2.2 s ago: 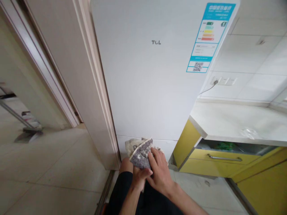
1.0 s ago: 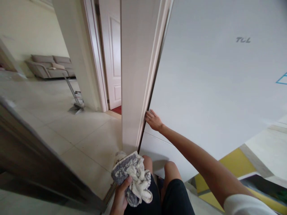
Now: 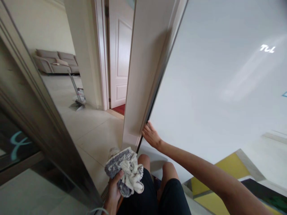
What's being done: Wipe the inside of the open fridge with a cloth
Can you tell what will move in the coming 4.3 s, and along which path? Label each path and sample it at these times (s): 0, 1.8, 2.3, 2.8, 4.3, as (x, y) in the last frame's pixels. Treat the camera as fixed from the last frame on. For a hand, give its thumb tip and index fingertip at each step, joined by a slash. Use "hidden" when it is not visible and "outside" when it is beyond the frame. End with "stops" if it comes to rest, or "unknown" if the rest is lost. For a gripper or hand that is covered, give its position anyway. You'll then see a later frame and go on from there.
purple and cream patterned cloth: (125, 171) hidden hidden (187, 164) outside
white upper fridge door: (217, 90) hidden outside outside outside
right hand: (144, 134)/(141, 133) outside unknown

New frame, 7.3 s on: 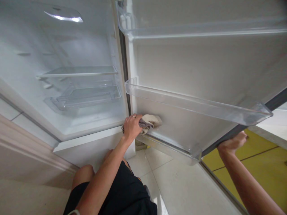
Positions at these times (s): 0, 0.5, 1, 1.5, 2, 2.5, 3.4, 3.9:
purple and cream patterned cloth: (147, 123) (135, 133) (153, 143) (188, 154) (153, 131) (126, 113) (232, 138) (160, 120)
white upper fridge door: (193, 78) (192, 78) (192, 78) (190, 75) (197, 72) (200, 78) (200, 83) (201, 86)
left hand: (138, 124)/(141, 118) (133, 138)/(129, 134) (159, 153)/(152, 143) (188, 166)/(183, 154) unknown

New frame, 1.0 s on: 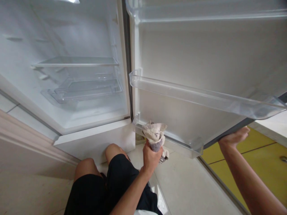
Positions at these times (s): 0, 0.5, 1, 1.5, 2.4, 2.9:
purple and cream patterned cloth: (155, 137) (193, 147) (158, 124) (129, 106) (241, 131) (166, 112)
white upper fridge door: (197, 72) (196, 68) (203, 65) (206, 72) (206, 77) (206, 80)
left hand: (161, 147)/(154, 137) (193, 159)/(187, 147) unknown
right hand: (243, 124)/(240, 130) (244, 125)/(240, 131) (242, 125)/(235, 130) (238, 126)/(231, 131) unknown

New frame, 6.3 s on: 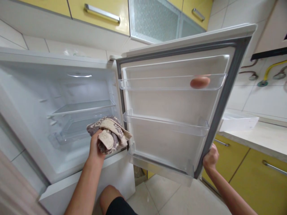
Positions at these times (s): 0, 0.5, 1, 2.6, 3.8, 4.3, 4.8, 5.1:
purple and cream patterned cloth: hidden (83, 151) (72, 162) (69, 202) (147, 114) (131, 112) (143, 114) (141, 115)
white upper fridge door: (173, 110) (169, 115) (158, 117) (158, 117) (158, 117) (158, 117) (154, 113) (154, 112)

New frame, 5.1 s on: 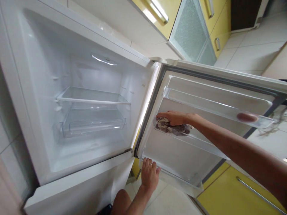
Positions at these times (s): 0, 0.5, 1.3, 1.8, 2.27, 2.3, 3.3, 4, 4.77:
purple and cream patterned cloth: (171, 125) (179, 130) (195, 131) (170, 116) (186, 121) (188, 121) (253, 145) (233, 160) (188, 132)
white upper fridge door: (195, 128) (199, 128) (199, 129) (198, 129) (195, 129) (195, 129) (192, 131) (208, 140) (208, 140)
left hand: (157, 168)/(155, 165) (157, 167)/(155, 163) (158, 168)/(156, 166) (154, 169)/(154, 165) (156, 168)/(154, 164) (156, 168)/(154, 164) (153, 168)/(151, 163) (171, 172)/(162, 154) (198, 134)/(184, 129)
right hand: (169, 123)/(157, 121) (181, 128)/(168, 125) (196, 130)/(189, 126) (165, 115)/(160, 113) (185, 118)/(179, 113) (187, 118)/(182, 114) (256, 149)/(274, 146) (233, 162)/(260, 161) (228, 177)/(278, 168)

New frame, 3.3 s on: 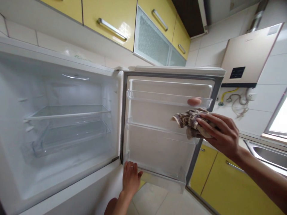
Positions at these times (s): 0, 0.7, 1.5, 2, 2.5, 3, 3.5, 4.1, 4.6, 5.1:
purple and cream patterned cloth: (194, 122) (173, 137) (132, 122) (125, 107) (156, 111) (142, 98) (120, 78) (160, 87) (183, 91) (145, 90)
white upper fridge door: (165, 124) (170, 128) (170, 128) (170, 128) (172, 127) stops
left hand: (138, 170)/(136, 166) (145, 167)/(140, 153) (138, 122)/(131, 121) (122, 103)/(122, 102) (149, 105)/(155, 104) unknown
right hand: (200, 126)/(199, 119) (180, 141)/(182, 132) (164, 152)/(168, 130) (240, 97)/(249, 91) (211, 103)/(205, 98) (216, 100)/(211, 100) stops

